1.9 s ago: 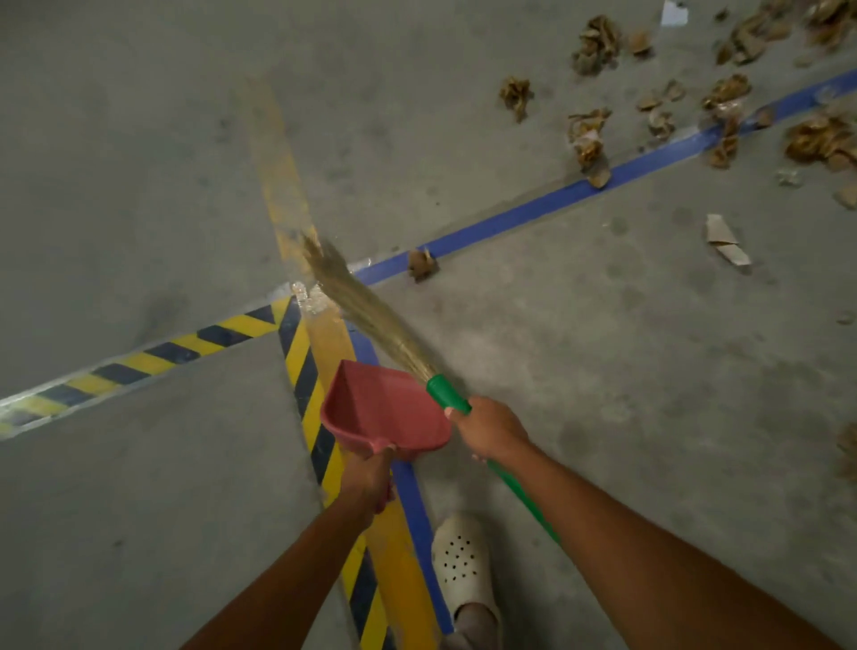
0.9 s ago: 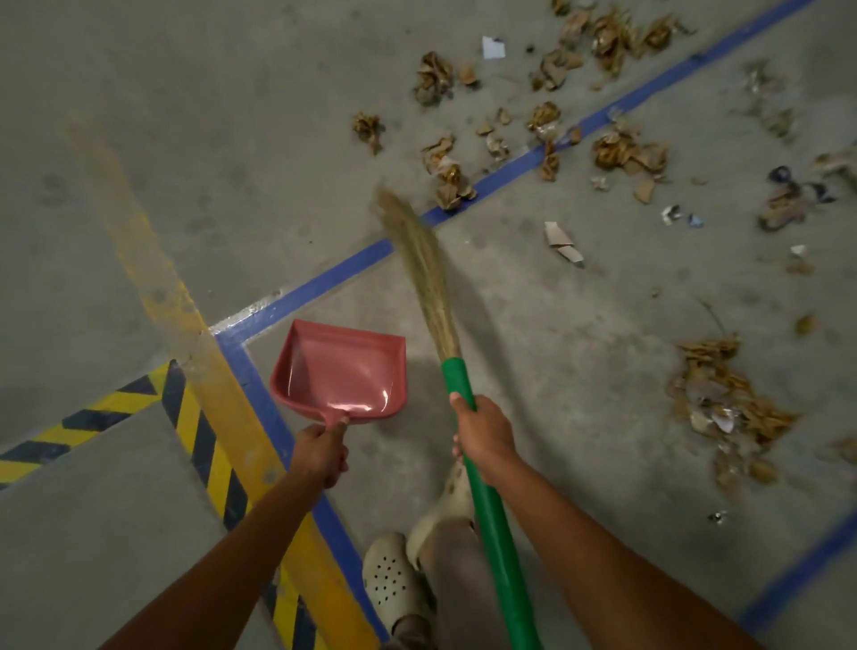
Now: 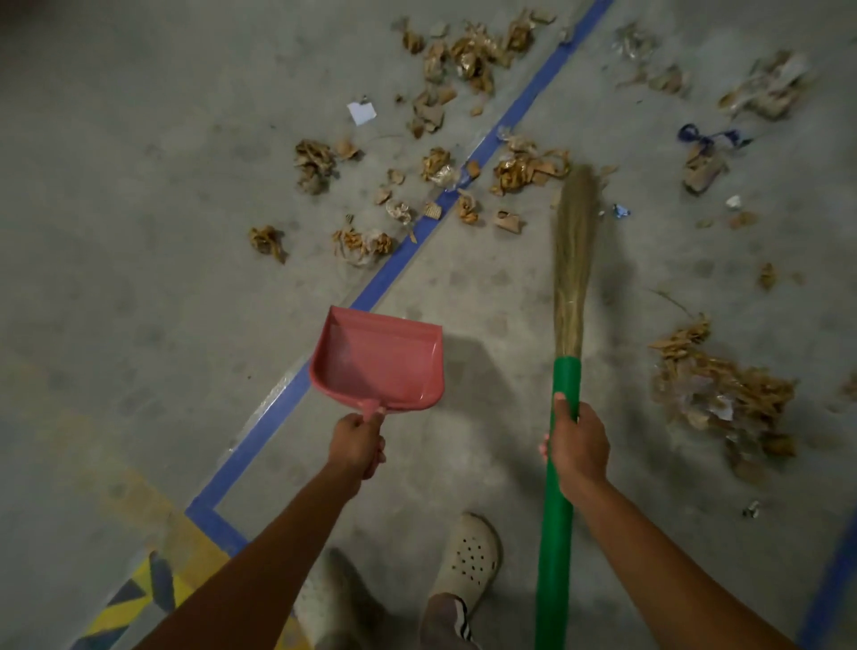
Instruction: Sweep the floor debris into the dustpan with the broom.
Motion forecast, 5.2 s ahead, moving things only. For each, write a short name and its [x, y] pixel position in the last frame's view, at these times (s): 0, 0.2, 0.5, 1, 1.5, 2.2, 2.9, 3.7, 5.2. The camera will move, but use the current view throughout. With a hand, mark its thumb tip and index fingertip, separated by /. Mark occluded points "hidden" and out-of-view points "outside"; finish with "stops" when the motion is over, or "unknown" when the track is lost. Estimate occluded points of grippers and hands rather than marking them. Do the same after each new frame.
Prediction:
grass broom with green handle: [566, 367] [501, 360] [351, 362] [278, 329] [440, 344] [522, 399] [670, 492] [428, 353] [407, 238]
red plastic dustpan: [379, 360] [366, 357] [277, 354] [164, 332] [268, 315] [383, 351] [486, 394] [327, 328] [280, 163]
brown paper scraps and debris: [442, 161] [442, 161] [442, 161] [442, 161] [494, 194] [552, 180] [552, 180] [552, 180] [485, 146]
folded white cardboard scrap: [576, 280] [576, 280] [576, 280] [576, 280] [576, 280] [576, 280] [760, 309] [704, 237] hidden
left hand: [382, 406]/[377, 431] [370, 399]/[369, 425] [282, 396]/[281, 425] [164, 374]/[156, 398] [262, 353]/[252, 381] [372, 389]/[360, 421] [468, 434]/[452, 460] [314, 371]/[303, 400] [259, 187]/[247, 212]
right hand: [563, 395]/[553, 419] [495, 390]/[493, 411] [355, 390]/[366, 399] [271, 348]/[289, 361] [425, 359]/[424, 382] [512, 421]/[515, 440] [654, 515]/[645, 530] [421, 382]/[431, 401] [392, 241]/[387, 274]

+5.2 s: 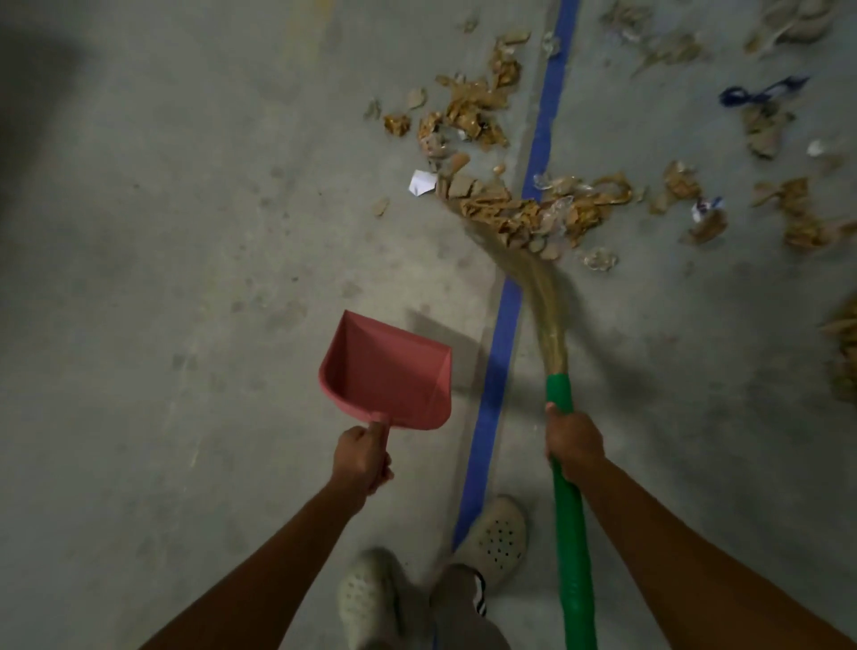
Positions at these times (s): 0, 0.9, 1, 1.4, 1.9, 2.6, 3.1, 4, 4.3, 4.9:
grass broom with green handle: [557, 385] [556, 337] [524, 321] [394, 283] [529, 335] [730, 439] [680, 400] [386, 191] [371, 166] [422, 190]
red plastic dustpan: [387, 373] [409, 296] [392, 289] [332, 286] [357, 308] [539, 351] [528, 349] [291, 190] [298, 164] [322, 163]
brown paper scraps and debris: [529, 208] [677, 188] [677, 188] [677, 188] [665, 189] [660, 182] stops
small white paper square: [422, 182] [422, 182] [422, 182] [422, 182] [524, 191] [564, 195] stops
left hand: [382, 413]/[383, 449] [390, 334]/[381, 360] [373, 328]/[365, 354] [318, 317]/[313, 352] [341, 336]/[329, 369] [509, 382]/[492, 414] [498, 380]/[488, 417] [276, 225]/[271, 255] [286, 195]/[284, 225] [308, 187]/[301, 216]
right hand: [548, 400]/[552, 433] [537, 367]/[536, 391] [506, 352]/[509, 376] [397, 308]/[413, 319] [509, 349]/[516, 373] [710, 457]/[696, 476] [659, 435]/[651, 450] [383, 214]/[390, 237] [372, 187]/[384, 207] [414, 198]/[423, 222]

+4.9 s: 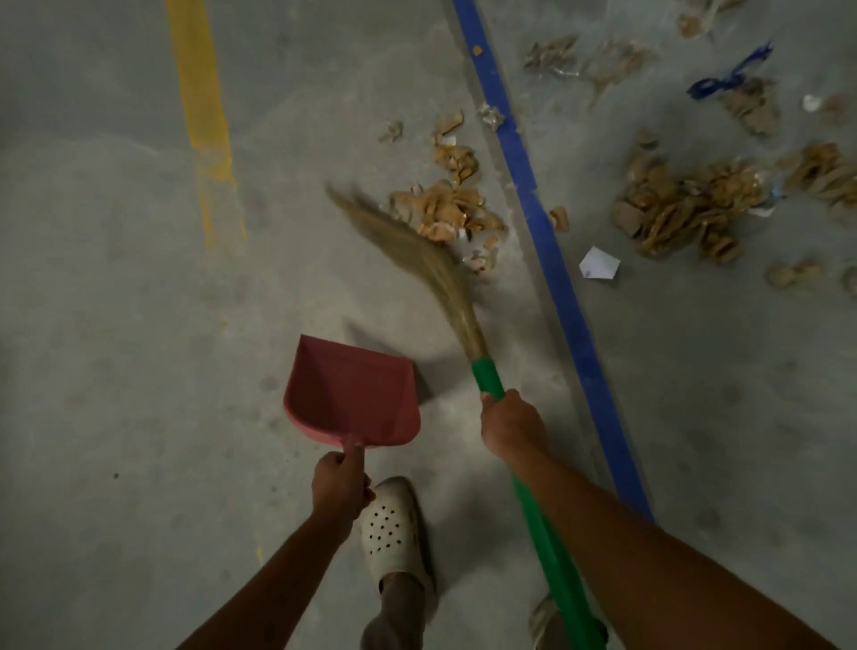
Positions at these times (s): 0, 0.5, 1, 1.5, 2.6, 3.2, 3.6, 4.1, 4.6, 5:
grass broom with green handle: [485, 369] [667, 367] outside [785, 386] [533, 221] [791, 361] outside outside outside outside
red plastic dustpan: [354, 393] [443, 351] [607, 333] [630, 345] [406, 203] [560, 287] [696, 345] [707, 385] [732, 406] [770, 390]
brown paper scraps and debris: [683, 208] [693, 198] [845, 177] [818, 182] [818, 182] [829, 164] outside outside outside outside
small white paper square: [599, 264] [677, 265] [831, 290] [796, 281] [796, 281] [836, 278] outside outside outside hidden
left hand: [356, 436]/[362, 470] [437, 396]/[434, 430] [589, 384]/[582, 426] [610, 399]/[614, 433] [396, 238]/[391, 274] [537, 331]/[527, 363] [651, 396]/[650, 423] [670, 426]/[674, 468] [702, 437]/[706, 473] [729, 431]/[744, 465]
right hand: [487, 389]/[503, 403] [664, 387]/[665, 413] outside/[854, 475] [798, 435]/[794, 445] [528, 231]/[537, 264] [783, 374]/[753, 410] outside outside outside outside

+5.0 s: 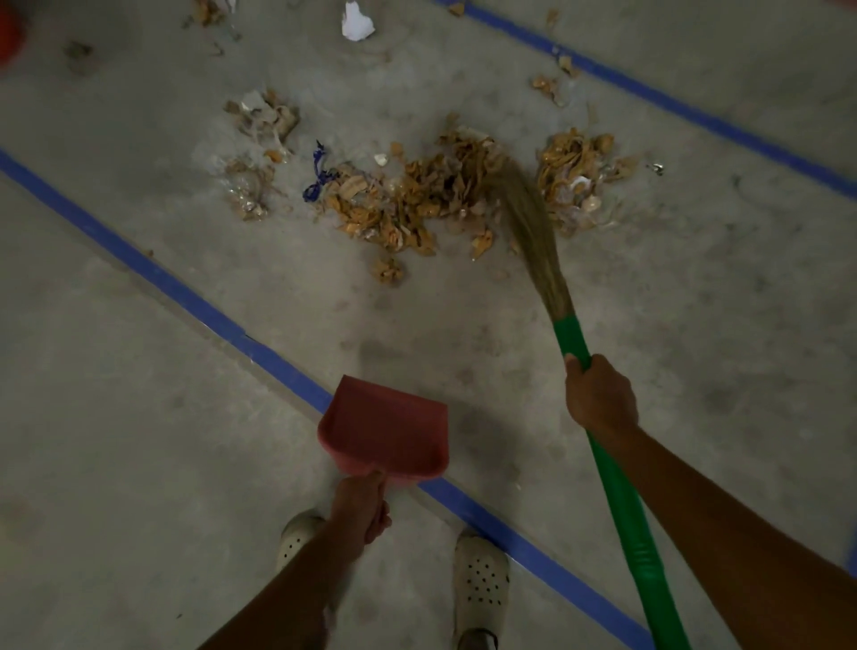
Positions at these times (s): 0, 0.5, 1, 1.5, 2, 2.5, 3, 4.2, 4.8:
grass broom with green handle: [568, 328] [486, 345] [418, 406] [416, 341] [284, 350] [187, 287] [138, 288] [235, 234] [319, 268]
red plastic dustpan: [384, 429] [356, 443] [303, 455] [275, 435] [149, 380] [61, 312] [33, 291] [99, 209] [168, 228]
brown paper scraps and debris: [435, 188] [454, 191] [454, 191] [436, 184] [443, 178] stops
left hand: [380, 473]/[384, 501] [355, 489]/[353, 511] [291, 504]/[287, 538] [271, 489]/[255, 521] [140, 437]/[144, 464] [68, 354]/[72, 381] [54, 326]/[72, 350] [104, 247]/[109, 268] [165, 266]/[159, 281]
right hand: [575, 352]/[585, 375] [493, 382]/[505, 396] [424, 423]/[443, 439] [416, 371]/[432, 392] [290, 387]/[309, 407] [197, 313]/[212, 330] [136, 299]/[166, 313] [224, 254]/[240, 274] [310, 275]/[323, 306]

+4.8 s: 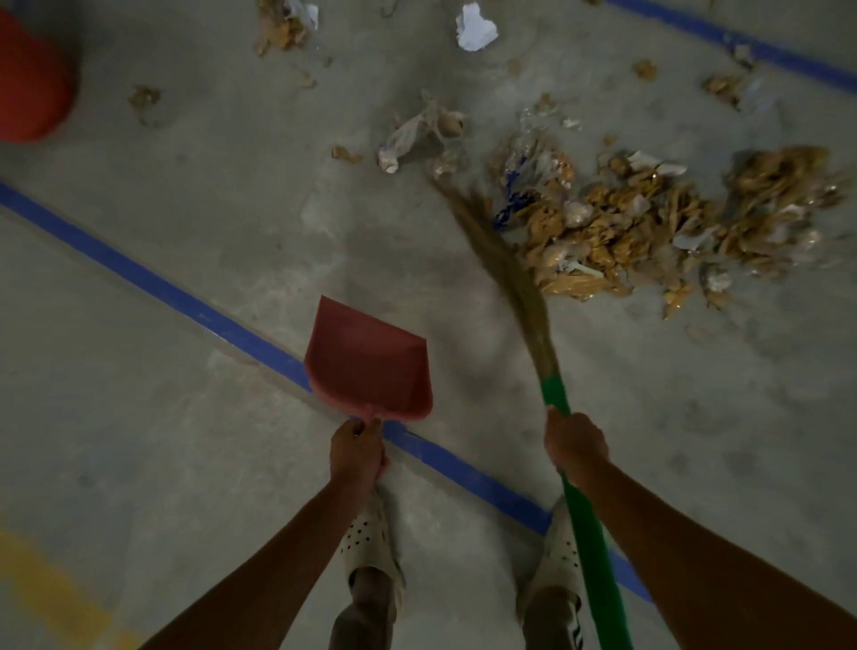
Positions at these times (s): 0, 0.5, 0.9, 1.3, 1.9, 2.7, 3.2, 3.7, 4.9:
grass broom with green handle: [552, 386] [736, 412] [736, 432] [653, 394] [380, 272] [202, 158] [97, 120] [130, 129] [437, 240]
red plastic dustpan: [370, 362] [495, 335] [553, 311] [444, 301] [167, 275] [70, 144] outside [3, 114] [306, 144]
brown paper scraps and debris: [649, 225] [690, 199] [717, 199] [654, 231] [654, 231] [654, 231] [654, 231] [654, 231] [596, 129]
blue ribbon scrap: [512, 198] [564, 198] stops
left hand: [376, 413]/[380, 438] [493, 395]/[489, 421] [545, 378]/[547, 404] [447, 366]/[448, 394] [185, 335]/[178, 363] [92, 198]/[80, 209] [10, 168]/[13, 184] [13, 157]/[2, 167] [292, 185]/[273, 198]
right hand: [552, 402]/[563, 434] [740, 445]/[739, 481] [733, 472]/[726, 503] [653, 442]/[651, 469] [391, 308]/[413, 339] [209, 180]/[226, 199] [97, 135]/[122, 157] [125, 134]/[148, 160] [425, 252]/[405, 275]

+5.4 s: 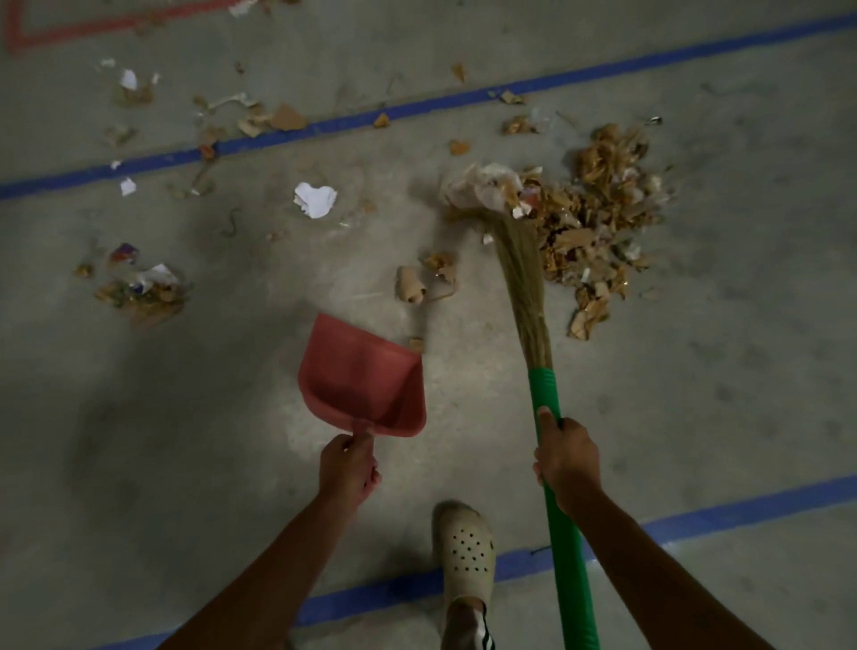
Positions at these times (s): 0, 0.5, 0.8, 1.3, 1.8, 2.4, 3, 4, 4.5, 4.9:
grass broom with green handle: [541, 379] [479, 391] [453, 456] [543, 360] [490, 402] [555, 401] [387, 449] [33, 463] [43, 394] [114, 372]
red plastic dustpan: [363, 378] [333, 382] [307, 403] [324, 400] [322, 385] [304, 407] [251, 432] outside outside outside
brown paper scraps and debris: [583, 221] [557, 216] [557, 216] [559, 209] [547, 206] [545, 205] [580, 203] stops
left hand: [370, 426]/[369, 452] [342, 428]/[341, 457] [317, 442]/[322, 471] [332, 442]/[332, 471] [333, 429]/[329, 458] [314, 450]/[308, 484] [263, 477]/[267, 509] outside outside outside
right hand: [542, 404]/[537, 435] [484, 427]/[486, 447] [462, 473]/[476, 493] [543, 382]/[543, 415] [494, 434]/[498, 456] [555, 422]/[554, 461] [397, 473]/[413, 494] [34, 499]/[77, 502] [44, 420]/[85, 424] [113, 384]/[140, 400]

